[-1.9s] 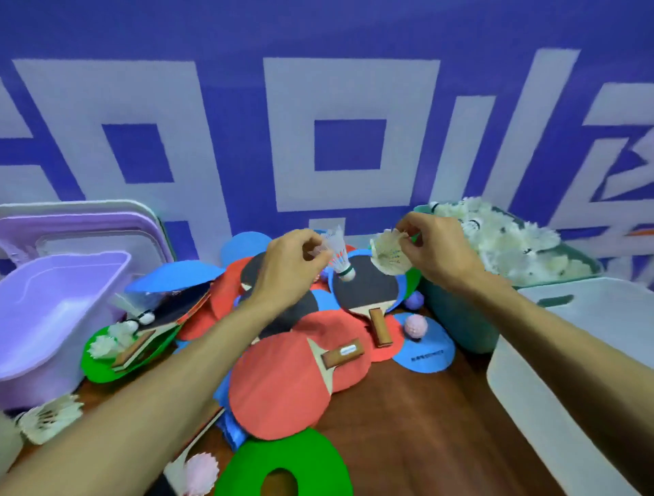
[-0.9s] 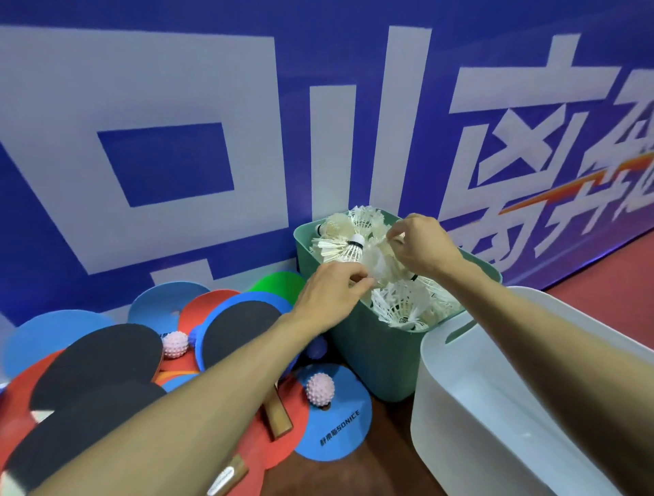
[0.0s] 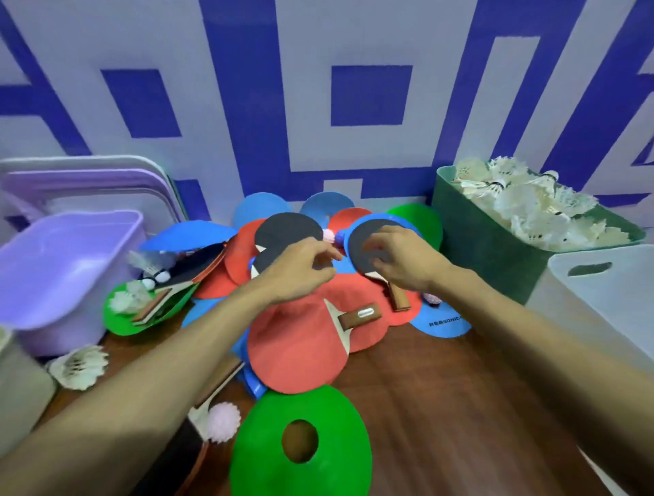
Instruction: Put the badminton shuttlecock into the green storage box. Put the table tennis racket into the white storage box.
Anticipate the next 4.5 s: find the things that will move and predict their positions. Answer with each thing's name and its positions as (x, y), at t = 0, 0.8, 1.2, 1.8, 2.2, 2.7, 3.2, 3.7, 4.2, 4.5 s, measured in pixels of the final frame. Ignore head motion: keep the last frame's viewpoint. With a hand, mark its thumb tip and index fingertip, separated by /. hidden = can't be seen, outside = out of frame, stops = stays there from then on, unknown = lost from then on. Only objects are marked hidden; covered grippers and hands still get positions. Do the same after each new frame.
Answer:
red-faced table tennis racket: (301, 343) (313, 331) (311, 271) (329, 204) (330, 205) (350, 200) (346, 209) (352, 202) (569, 230) outside
black and red table tennis racket: (179, 450) (137, 484) (88, 493) (163, 361) (195, 253) (250, 234) (273, 250) (315, 242) outside outside
left hand: (331, 270)/(341, 260) (243, 370)/(224, 359) (197, 328)/(167, 323) (204, 223)/(188, 217) (249, 219)/(228, 223) (299, 256)/(281, 251) (309, 217)/(319, 227) (326, 214)/(310, 211) (532, 237)/(517, 250) outside/(644, 271)
right hand: (375, 257)/(367, 254) (353, 330)/(353, 312) (345, 313)/(355, 306) (339, 244)/(338, 252) (344, 220)/(340, 232) (347, 226)/(352, 235) (356, 240)/(373, 232) (377, 226)/(382, 237) (625, 195)/(615, 211) outside

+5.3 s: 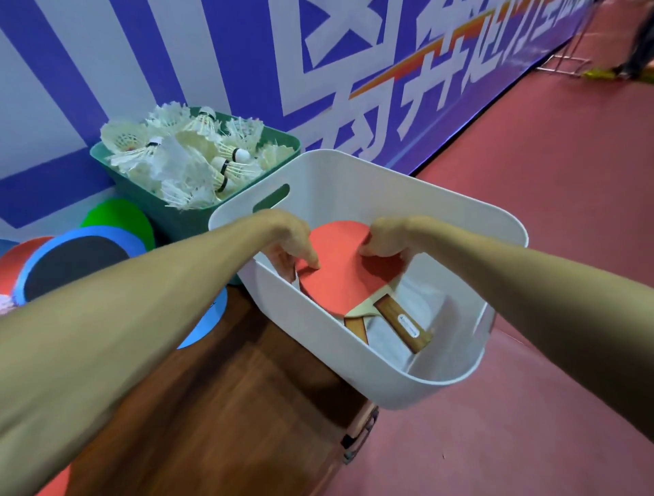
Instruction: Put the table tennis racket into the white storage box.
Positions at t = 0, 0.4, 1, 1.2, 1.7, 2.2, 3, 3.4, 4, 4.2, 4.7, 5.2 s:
red-faced table tennis racket: (349, 271) (337, 286) stops
red-faced table tennis racket: (7, 425) (7, 425) (7, 425) (7, 425) (19, 415) outside outside outside outside outside (188, 275) (349, 246)
black-faced table tennis racket: (74, 268) (74, 268) (74, 268) (74, 268) (74, 268) (73, 277) outside outside outside outside (102, 206) (332, 189)
left hand: (318, 268)/(300, 267) (305, 220)/(307, 222) outside outside outside outside outside outside outside outside (61, 224)/(54, 236) (309, 202)/(295, 205)
right hand: (361, 251)/(374, 254) (343, 230)/(350, 232) outside outside (79, 391)/(81, 358) (91, 318)/(130, 311) outside outside outside/(27, 293) outside/(7, 296) (150, 147)/(187, 139) (361, 158)/(369, 161)

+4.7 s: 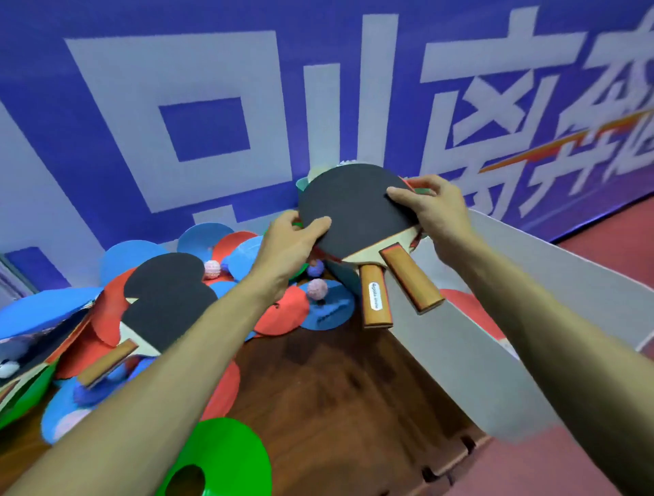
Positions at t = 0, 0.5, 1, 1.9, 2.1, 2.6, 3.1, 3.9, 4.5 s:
red-faced table tennis racket: (370, 268) (478, 285) (476, 338) hidden hidden hidden hidden hidden hidden
black-faced table tennis racket: (358, 213) (486, 233) (464, 305) (450, 295) stops
black-faced table tennis racket: (169, 315) (169, 315) (169, 315) (169, 315) (169, 315) (173, 318) (130, 282) (154, 269) (128, 236)
black-faced table tennis racket: (163, 274) (163, 274) (163, 274) (163, 274) (163, 274) (163, 274) (170, 283) (182, 298) (183, 274)
left hand: (326, 219)/(319, 225) (459, 241)/(447, 241) (438, 282)/(421, 284) (195, 281)/(193, 256) (152, 311)/(152, 292) (137, 331)/(115, 337) (102, 305)/(91, 317) (134, 289)/(128, 301) (74, 244)/(67, 246)
right hand: (384, 187)/(397, 186) (505, 218)/(509, 223) (485, 289)/(490, 293) (246, 284)/(242, 275) (209, 306)/(209, 293) (200, 312)/(218, 292) (182, 261)/(185, 261) (176, 264)/(187, 270) (165, 227)/(166, 224)

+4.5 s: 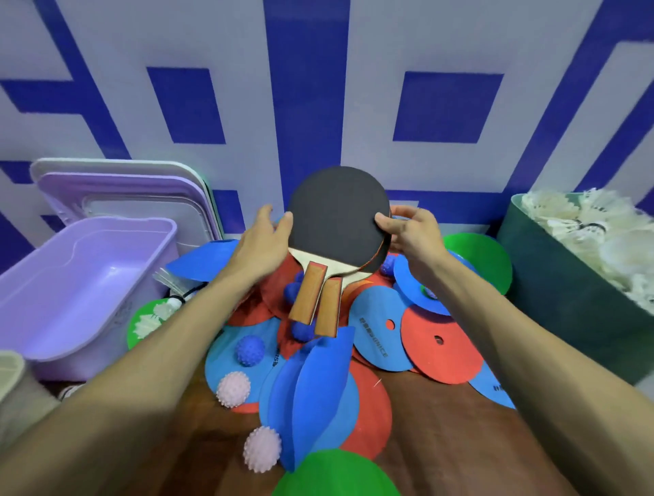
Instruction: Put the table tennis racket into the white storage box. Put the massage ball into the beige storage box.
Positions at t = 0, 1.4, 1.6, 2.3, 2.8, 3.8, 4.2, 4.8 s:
black-faced table tennis racket: (338, 218) outside outside outside hidden hidden hidden hidden
black-faced table tennis racket: (358, 268) outside outside hidden hidden hidden hidden hidden
blue spiky massage ball: (250, 350) (250, 350) (250, 350) (250, 350) (250, 350) (255, 328) (81, 332) outside
blue spiky massage ball: (302, 329) (302, 329) (302, 329) (302, 329) (302, 329) (295, 313) (169, 328) outside
left hand: (287, 211)/(274, 206) outside outside outside (341, 287)/(351, 277) (272, 331)/(256, 322) (119, 306)/(109, 302) outside
right hand: (374, 219)/(376, 216) outside outside outside (405, 307)/(400, 302) (292, 330)/(291, 304) (162, 344)/(171, 298) outside

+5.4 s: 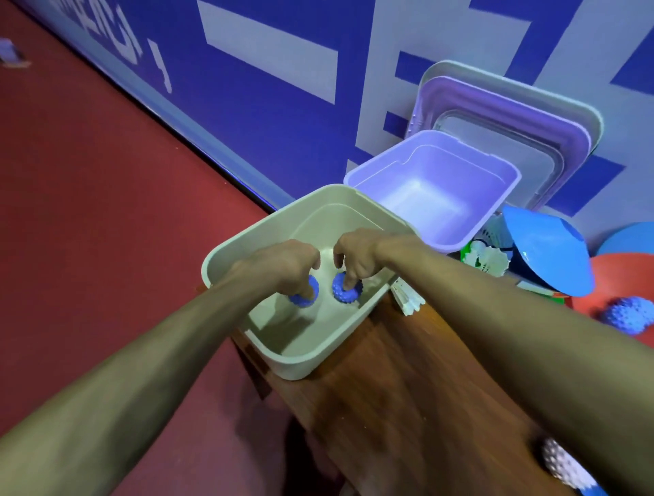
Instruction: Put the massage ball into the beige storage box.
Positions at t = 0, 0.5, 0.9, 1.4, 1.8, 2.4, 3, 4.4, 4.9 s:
blue spiky massage ball: (304, 290) hidden hidden hidden hidden (321, 302) stops
blue spiky massage ball: (346, 287) (357, 294) (369, 303) stops
pink spiky massage ball: (540, 376) (540, 376) (540, 376) (539, 378) (564, 359) (324, 247) (305, 292) hidden hidden
pink spiky massage ball: (565, 462) (565, 462) (565, 462) (549, 467) (589, 397) (397, 235) (341, 285) hidden hidden
blue spiky massage ball: (623, 317) (623, 317) (623, 317) (623, 317) (623, 317) (623, 317) (623, 317) (637, 323) outside
blue spiky massage ball: (641, 310) (641, 310) (641, 310) (641, 310) (641, 310) (641, 310) hidden outside outside
left hand: (311, 294)/(315, 263) (457, 277)/(461, 266) (561, 381)/(580, 371) (545, 400)/(550, 360) (583, 379)/(573, 343) (339, 268)/(342, 225) (308, 307)/(317, 278) (635, 336)/(631, 311) outside
right hand: (343, 288)/(337, 266) (501, 279)/(488, 262) (612, 413)/(618, 404) (539, 481)/(550, 441) (583, 412)/(594, 379) (390, 254)/(386, 213) (343, 285)/(331, 259) outside/(645, 305) outside/(650, 299)

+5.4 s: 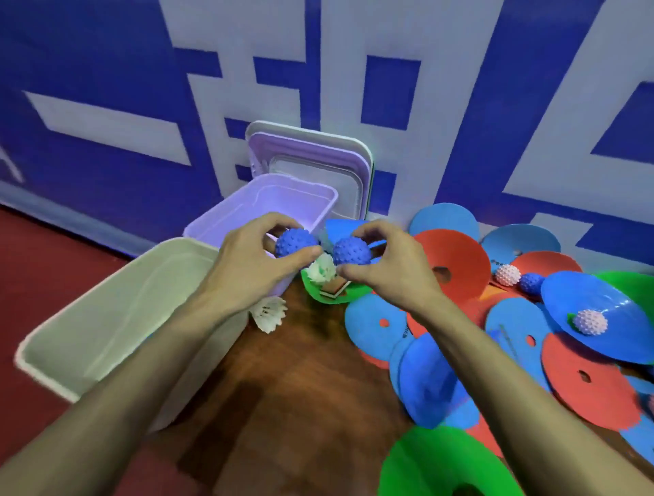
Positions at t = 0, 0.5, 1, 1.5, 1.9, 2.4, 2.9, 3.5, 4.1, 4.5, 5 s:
blue spiky massage ball: (295, 245) (123, 303) (153, 324) (158, 327) hidden hidden hidden hidden hidden hidden hidden
blue spiky massage ball: (352, 253) (194, 288) (196, 309) (193, 313) (193, 313) (193, 313) (193, 313) (193, 313) (193, 313) (193, 313) hidden
pink spiky massage ball: (507, 275) (507, 275) (507, 275) (507, 275) (507, 275) (514, 277) (516, 275) (456, 226) (150, 287) (159, 336) hidden
pink spiky massage ball: (590, 322) (590, 322) (590, 322) (590, 322) (587, 321) (584, 319) (586, 309) (507, 237) (224, 271) (197, 315) hidden
left hand: (324, 253)/(305, 235) (156, 314)/(148, 291) (163, 322)/(161, 305) (331, 271)/(339, 257) (501, 293)/(514, 286) (519, 281)/(523, 266) (519, 272)/(523, 262) (479, 237)/(477, 212) (166, 297)/(156, 270) (162, 336)/(163, 316) (255, 287)/(263, 274)
right hand: (338, 269)/(351, 240) (178, 308)/(181, 276) (195, 294)/(185, 283) (371, 274)/(368, 264) (560, 315)/(551, 304) (592, 310)/(593, 299) (585, 310)/(586, 299) (495, 243)/(511, 219) (214, 286)/(209, 257) (192, 322)/(186, 298) (305, 266)/(298, 253)

